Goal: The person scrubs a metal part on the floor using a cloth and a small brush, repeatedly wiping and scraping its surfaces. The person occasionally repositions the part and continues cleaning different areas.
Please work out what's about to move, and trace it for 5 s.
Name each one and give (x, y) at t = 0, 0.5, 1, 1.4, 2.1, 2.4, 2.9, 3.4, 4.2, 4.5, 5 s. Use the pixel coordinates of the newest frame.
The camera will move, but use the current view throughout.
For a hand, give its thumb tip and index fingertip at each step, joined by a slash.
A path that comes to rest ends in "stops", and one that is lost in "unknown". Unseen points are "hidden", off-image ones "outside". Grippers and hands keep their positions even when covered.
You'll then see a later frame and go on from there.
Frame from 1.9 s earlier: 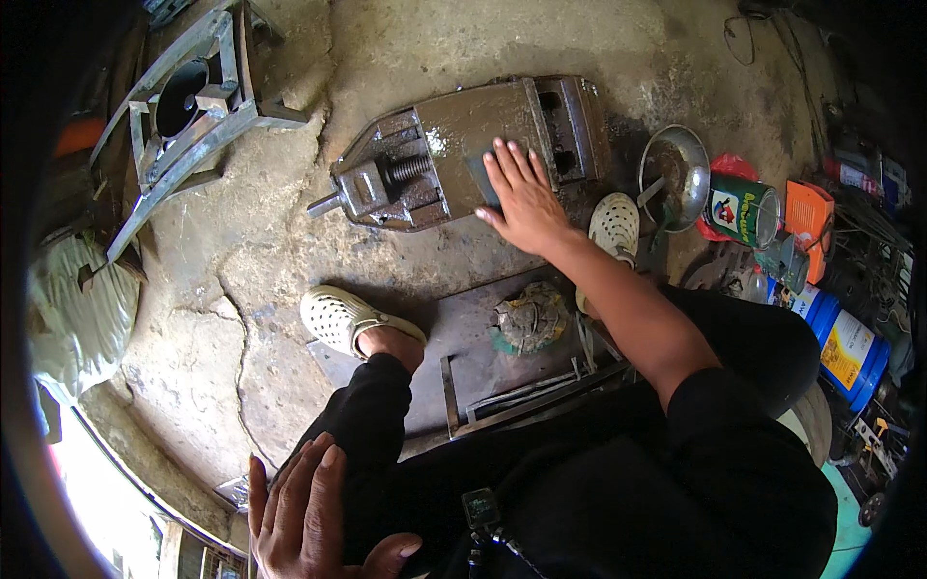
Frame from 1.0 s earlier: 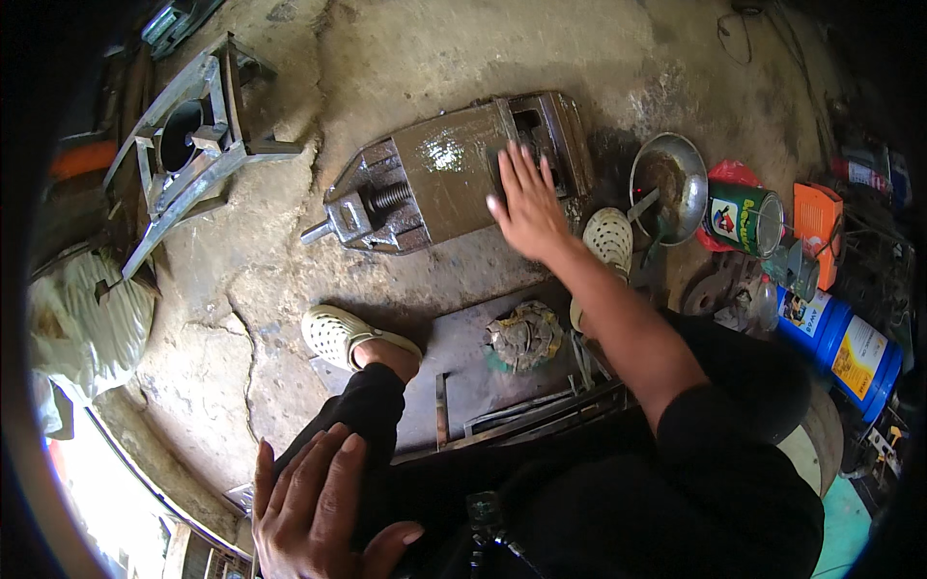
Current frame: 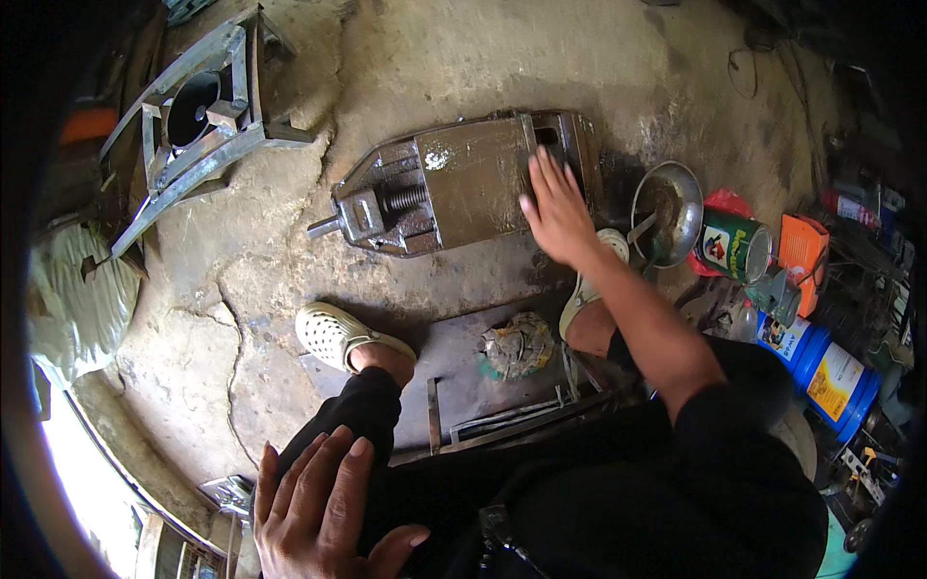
blue-gray sandpaper sheet: (539, 175) (548, 202) (545, 201) (543, 201) (551, 239) (535, 160) (542, 216) (543, 232) (545, 237) (543, 224) (539, 203)
left hand: (449, 540)/(344, 438) (455, 535)/(352, 433) (433, 535)/(358, 435) (430, 539)/(363, 440) (443, 533)/(373, 434) (443, 540)/(370, 439) (429, 542)/(355, 439) (416, 548)/(345, 452) (420, 555)/(341, 460) (430, 564)/(341, 466) (441, 563)/(338, 459)
right hand: (521, 193)/(535, 154) (523, 194)/(536, 158) (517, 185)/(531, 147) (526, 210)/(540, 172) (531, 236)/(543, 196) (520, 191)/(534, 151) (523, 210)/(536, 172) (528, 218)/(537, 179) (529, 228)/(538, 188) (521, 189)/(529, 149) (528, 212)/(533, 169)

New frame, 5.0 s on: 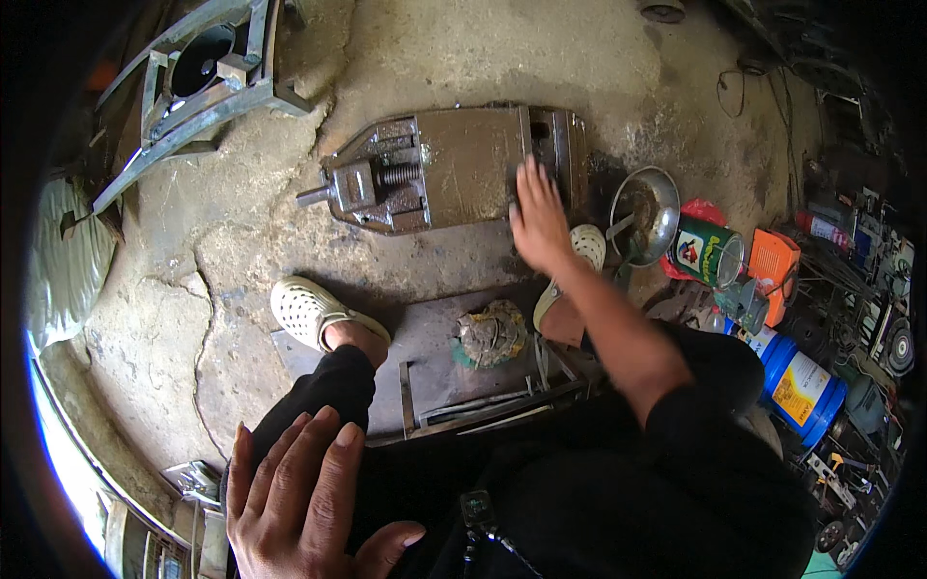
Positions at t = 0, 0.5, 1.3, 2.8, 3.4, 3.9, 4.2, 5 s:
blue-gray sandpaper sheet: (527, 191) (579, 158) (561, 158) stops
dirty gray-green rag: (490, 334) (490, 334) (486, 338) (502, 137) (447, 139) (512, 177) (491, 152) (460, 213)
left hand: (443, 535)/(333, 419) (452, 536)/(313, 431) (440, 540)/(342, 449) (450, 561)/(363, 477) (398, 537)/(331, 445) (424, 556)/(337, 470) (426, 541)/(336, 448) (415, 522)/(350, 421)
right hand: (514, 200)/(523, 160) (570, 169)/(583, 136) (491, 328)/(494, 311) (499, 198)/(520, 178) (426, 136)/(454, 100) (498, 168)/(515, 145) (486, 162)/(507, 126) (443, 216)/(436, 178)

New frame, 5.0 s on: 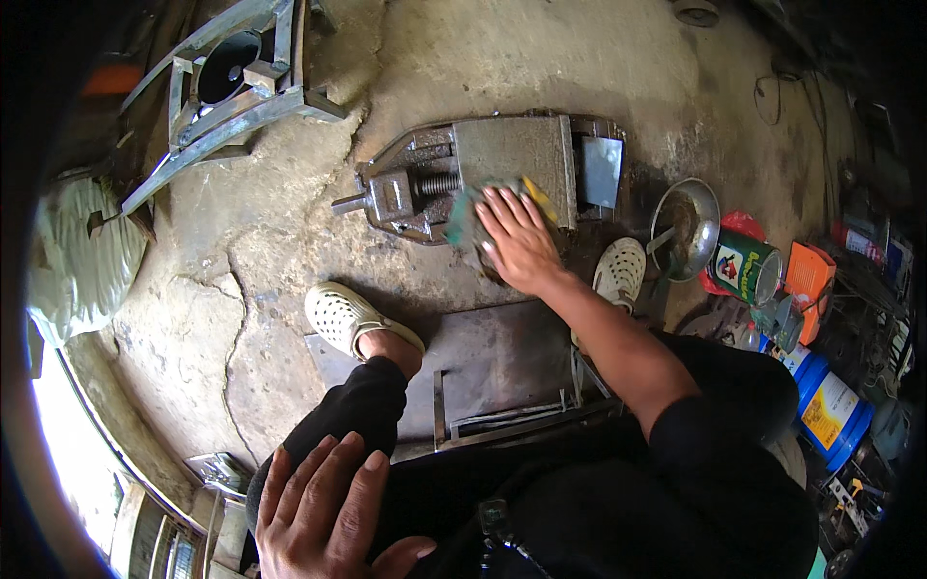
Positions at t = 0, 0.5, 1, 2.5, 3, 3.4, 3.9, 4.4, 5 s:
blue-gray sandpaper sheet: (603, 171) (603, 171) (603, 171) (604, 173) (673, 169) (702, 219) (678, 221) (628, 220) (518, 222)
dirty gray-green rag: (500, 224) (497, 144) (526, 295) (537, 369) stops
left hand: (438, 544)/(381, 447) (427, 555)/(369, 464) (470, 556)/(415, 471) (530, 540)/(542, 510) (512, 504)/(527, 450) (511, 459)/(498, 379) (541, 450)/(513, 369) (539, 524)/(538, 453) (479, 554)/(481, 491)
right hand: (482, 226)/(475, 188) (474, 146)/(491, 107) (520, 297)/(516, 274) (597, 183)/(628, 181) (677, 177)/(686, 151) (702, 232)/(700, 211) (666, 245)/(661, 221) (702, 196)/(671, 165) (504, 226)/(505, 187)

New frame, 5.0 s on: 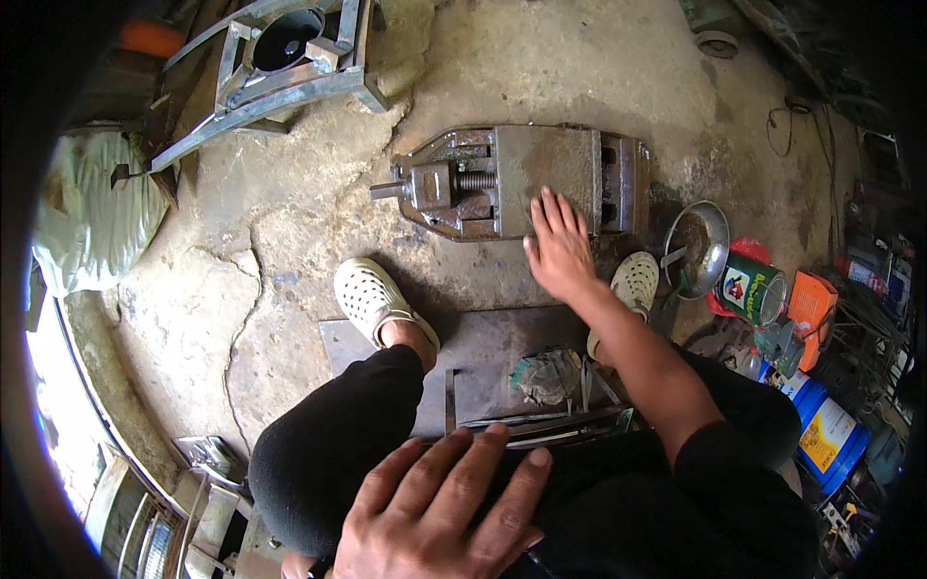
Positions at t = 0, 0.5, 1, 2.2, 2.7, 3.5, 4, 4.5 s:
blue-gray sandpaper sheet: (547, 224) (530, 150) (537, 139) (468, 140) (445, 174) (429, 192) (469, 160) (497, 147)
left hand: (511, 530)/(529, 450) (508, 512)/(498, 420) (501, 510)/(474, 415) unknown
right hand: (531, 228)/(535, 192) (506, 194)/(521, 139) (494, 192)/(537, 141) (464, 201)/(508, 143) (460, 226)/(504, 169) (466, 233)/(505, 174) (475, 204)/(523, 145) (499, 188)/(552, 140)

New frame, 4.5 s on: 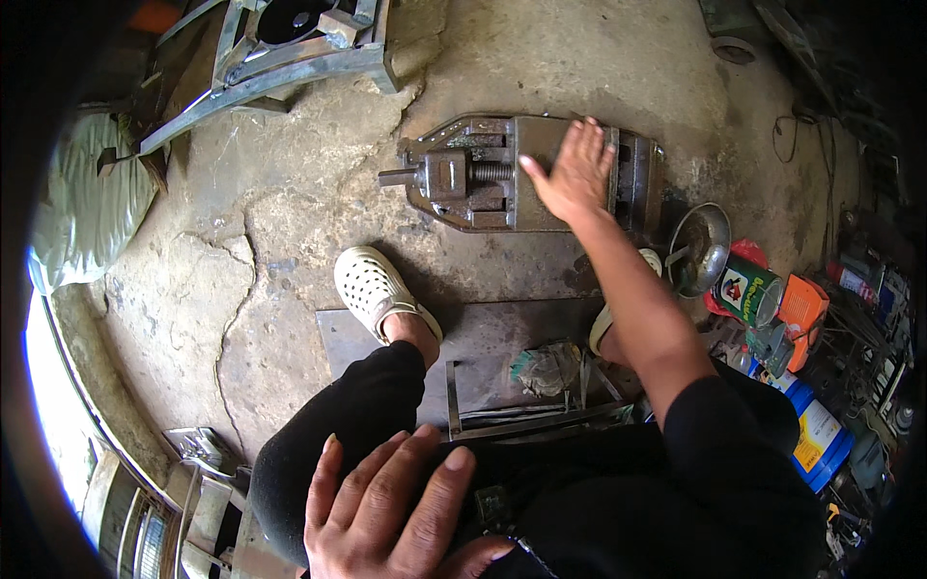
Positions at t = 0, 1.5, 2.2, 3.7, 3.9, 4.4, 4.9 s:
blue-gray sandpaper sheet: (574, 159) (528, 178) (518, 168) (524, 193) (526, 175) (523, 172) (525, 203)
left hand: (522, 542)/(462, 443) (522, 554)/(455, 451) (520, 564)/(461, 458) (541, 564)/(490, 462) (528, 561)/(459, 453) (530, 561)/(474, 454) (520, 541)/(460, 442)
right hand: (513, 180)/(569, 133) (510, 213)/(530, 142) (493, 199)/(515, 127) (482, 209)/(522, 149) (489, 205)/(526, 147) (485, 209)/(522, 145) (485, 234)/(524, 167)

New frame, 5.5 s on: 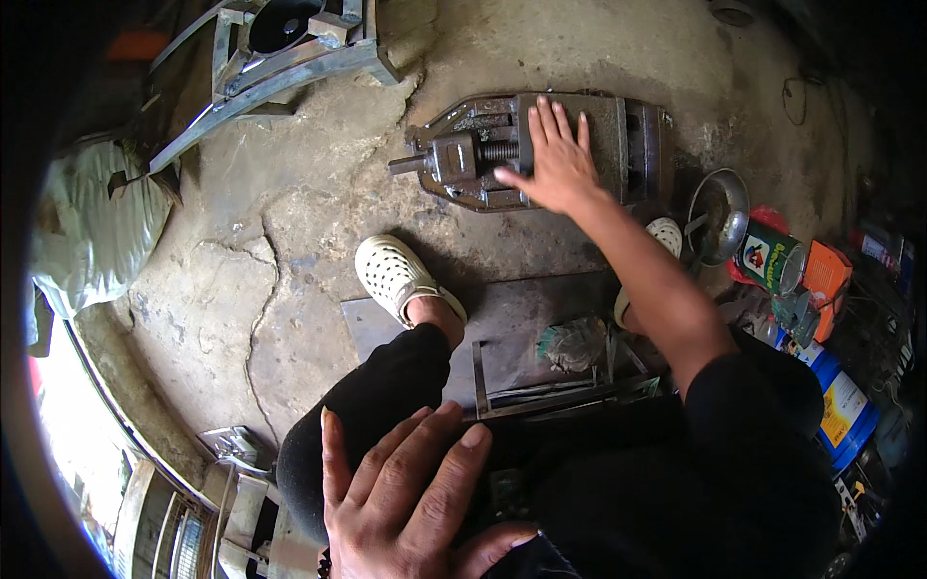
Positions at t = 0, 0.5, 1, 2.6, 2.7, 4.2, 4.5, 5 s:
blue-gray sandpaper sheet: (545, 139) (538, 207) (560, 215) (588, 220) (565, 219) (534, 174) (562, 147) (589, 165)
left hand: (538, 527)/(459, 419) (529, 542)/(477, 441) (544, 548)/(488, 439) (570, 548)/(518, 435) (572, 551)/(520, 438) (559, 532)/(481, 416) (564, 536)/(493, 417) (569, 535)/(506, 420)
right hand: (501, 196)/(541, 125) (501, 241)/(533, 169) (521, 240)/(563, 177) (539, 234)/(596, 185) (519, 245)/(569, 187) (519, 203)/(558, 144) (532, 189)/(570, 126) (548, 193)/(573, 131)

